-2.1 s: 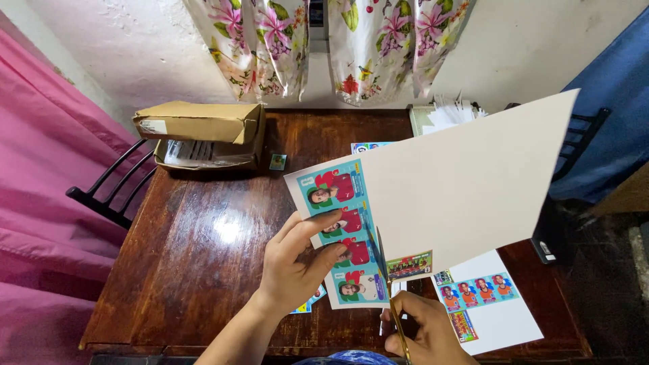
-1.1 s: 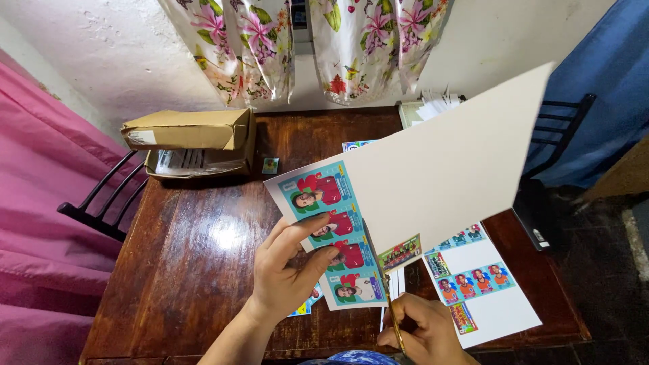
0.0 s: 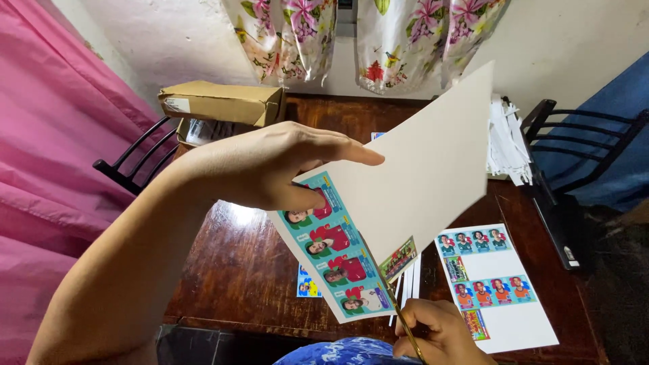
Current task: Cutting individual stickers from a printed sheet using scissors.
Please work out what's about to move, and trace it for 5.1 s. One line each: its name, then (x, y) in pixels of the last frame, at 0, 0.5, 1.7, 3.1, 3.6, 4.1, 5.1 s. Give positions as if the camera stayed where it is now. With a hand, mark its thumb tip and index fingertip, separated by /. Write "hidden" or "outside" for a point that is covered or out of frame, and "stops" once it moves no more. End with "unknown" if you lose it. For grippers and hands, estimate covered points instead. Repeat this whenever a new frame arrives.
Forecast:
gold-handled scissors: (394, 302) (398, 311) (393, 303) (392, 291) (390, 286) (390, 285) (408, 299)
large glossy white sticker sheet: (406, 188) (389, 192) (416, 209) (436, 207) (438, 201) (443, 184) (392, 183)
strip of four red-shirt player stickers: (335, 248) (331, 256) (348, 277) (358, 280) (358, 276) (353, 257) (343, 241)
team photo sticker: (398, 260) (389, 261) hidden hidden hidden (420, 257) hidden
left hand: (312, 199)/(379, 158) (307, 203)/(378, 159) (337, 232)/(409, 190) (343, 237)/(417, 197) (344, 234)/(416, 194) (345, 214)/(408, 169) (338, 211)/(378, 178)
right hand: (392, 347)/(412, 336) (399, 350)/(414, 340) (384, 353)/(408, 329) (385, 340)/(412, 322) (380, 330)/(411, 316) (378, 322)/(404, 312) (403, 330)/(417, 327)

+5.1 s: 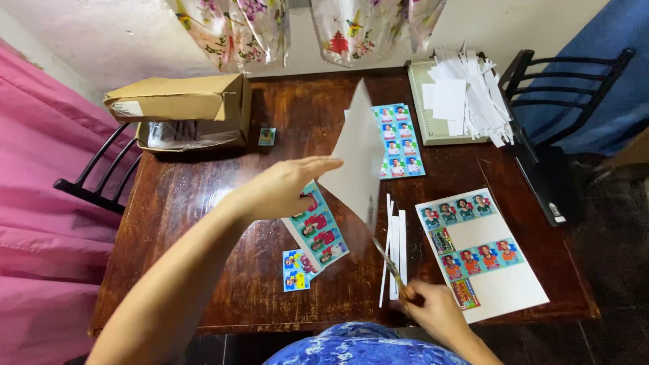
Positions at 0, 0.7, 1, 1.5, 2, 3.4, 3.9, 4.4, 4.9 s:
gold-handled scissors: (396, 274) (433, 262) (434, 199) (452, 192) (413, 279) (390, 258) stops
large glossy white sticker sheet: (357, 162) (341, 167) (348, 167) (349, 191) (287, 134) (291, 147) stops
strip of four red-shirt player stickers: (314, 231) (332, 280) stops
team photo sticker: hidden (331, 220) (373, 245) (407, 252) (375, 176) (382, 193) stops
left hand: (305, 200)/(341, 159) (300, 178)/(299, 154) (285, 223)/(280, 204) (308, 238)/(308, 202) (272, 202)/(254, 167) (273, 214)/(257, 177) stops
right hand: (394, 305)/(408, 300) (423, 287)/(428, 291) (400, 228)/(402, 223) (415, 226)/(429, 217) (422, 333)/(428, 326) (400, 312)/(399, 303) stops

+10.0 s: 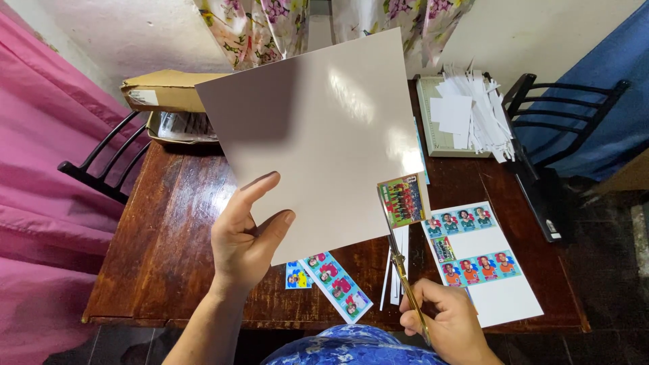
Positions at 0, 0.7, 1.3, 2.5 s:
gold-handled scissors: (399, 264) (395, 263) (395, 263) (469, 226)
large glossy white sticker sheet: (313, 145) (310, 151) (310, 151) (335, 192)
team photo sticker: (402, 202) (396, 202) (395, 200) (374, 274)
left hand: (291, 216)/(277, 178) (288, 219)/(275, 181) (288, 218)/(275, 180) (298, 228)/(303, 200)
right hand: (396, 317)/(409, 313) (393, 314)/(406, 311) (393, 311)/(405, 311) (441, 257)/(449, 251)

